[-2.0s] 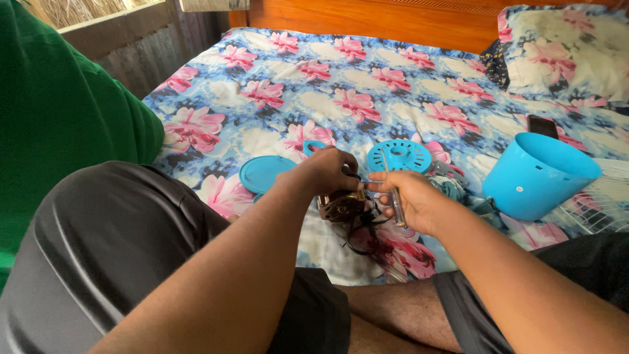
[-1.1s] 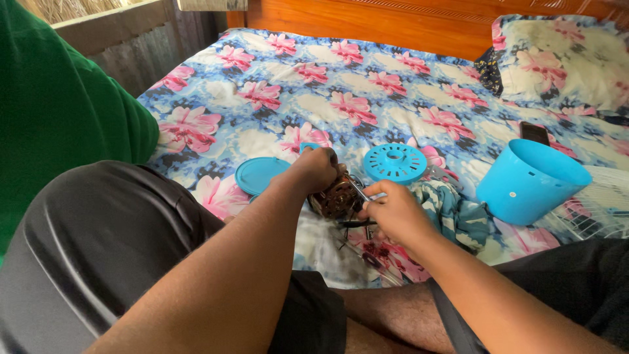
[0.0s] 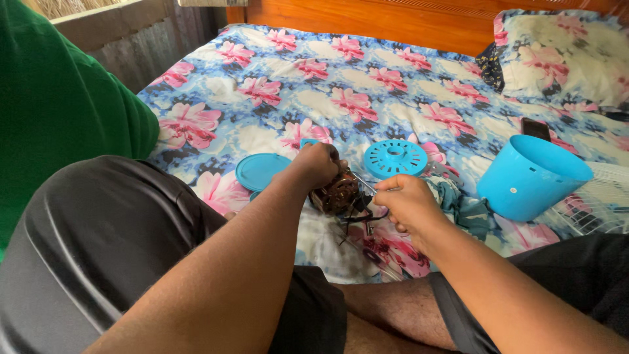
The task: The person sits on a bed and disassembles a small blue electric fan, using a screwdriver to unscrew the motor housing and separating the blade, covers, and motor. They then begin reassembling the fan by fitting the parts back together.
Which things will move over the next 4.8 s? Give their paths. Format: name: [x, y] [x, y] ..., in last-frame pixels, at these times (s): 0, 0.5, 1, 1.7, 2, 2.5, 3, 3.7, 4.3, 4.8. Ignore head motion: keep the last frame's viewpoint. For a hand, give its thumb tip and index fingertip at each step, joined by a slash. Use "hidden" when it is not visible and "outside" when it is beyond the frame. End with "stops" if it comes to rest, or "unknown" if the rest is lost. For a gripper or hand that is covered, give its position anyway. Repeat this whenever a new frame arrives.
right hand: [377, 202]/[378, 191] [375, 203]/[378, 187] [377, 201]/[377, 184] [366, 200]/[374, 194] [376, 192]/[382, 195] [383, 194]/[383, 198] [374, 197]/[382, 197] [381, 197]/[388, 198] [379, 191]/[384, 195] [380, 192]/[380, 204]

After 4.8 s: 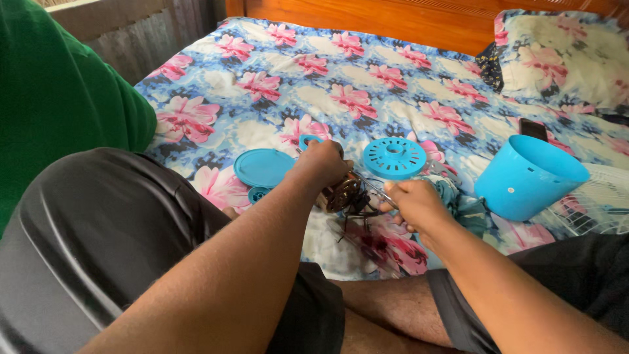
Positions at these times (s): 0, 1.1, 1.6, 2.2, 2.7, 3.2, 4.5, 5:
slim metal screwdriver: [385, 198] [380, 193] [381, 201] [381, 203] [383, 202] [418, 187] [371, 166] [371, 163]
left hand: [353, 166]/[339, 160] [355, 168]/[345, 160] [351, 168]/[343, 161] [352, 170]/[345, 163] [347, 164]/[342, 159] [334, 175]/[333, 155] [347, 190]/[338, 148] [345, 194]/[343, 151]
right hand: [381, 190]/[381, 201] [373, 194]/[377, 199] [376, 193]/[374, 207] [375, 195]/[373, 205] [376, 189]/[375, 202] [404, 177]/[407, 183] [357, 175]/[361, 175] [352, 176]/[358, 175]

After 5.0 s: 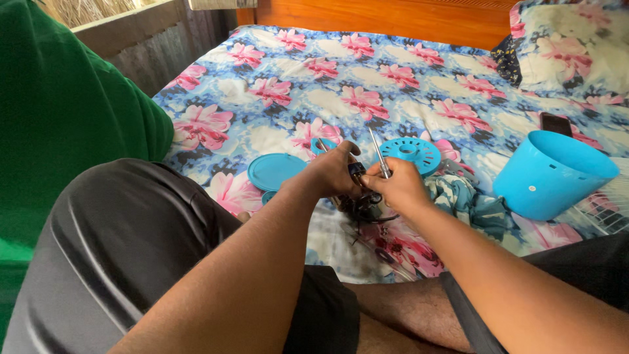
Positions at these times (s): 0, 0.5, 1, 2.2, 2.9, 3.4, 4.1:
slim metal screwdriver: [383, 165] [413, 173] [399, 207] [383, 152] [387, 162] [396, 163] [388, 192]
left hand: [358, 196]/[354, 154] [362, 176]/[344, 149] [348, 160]/[323, 148] [370, 191]/[358, 155] [366, 182]/[358, 161] [364, 172]/[354, 155] [359, 163]/[349, 155]
right hand: [364, 179]/[370, 177] [392, 170]/[393, 179] [403, 229]/[398, 223] [373, 166]/[373, 166] [380, 176]/[366, 166] [388, 170]/[382, 162] [391, 205]/[387, 187]

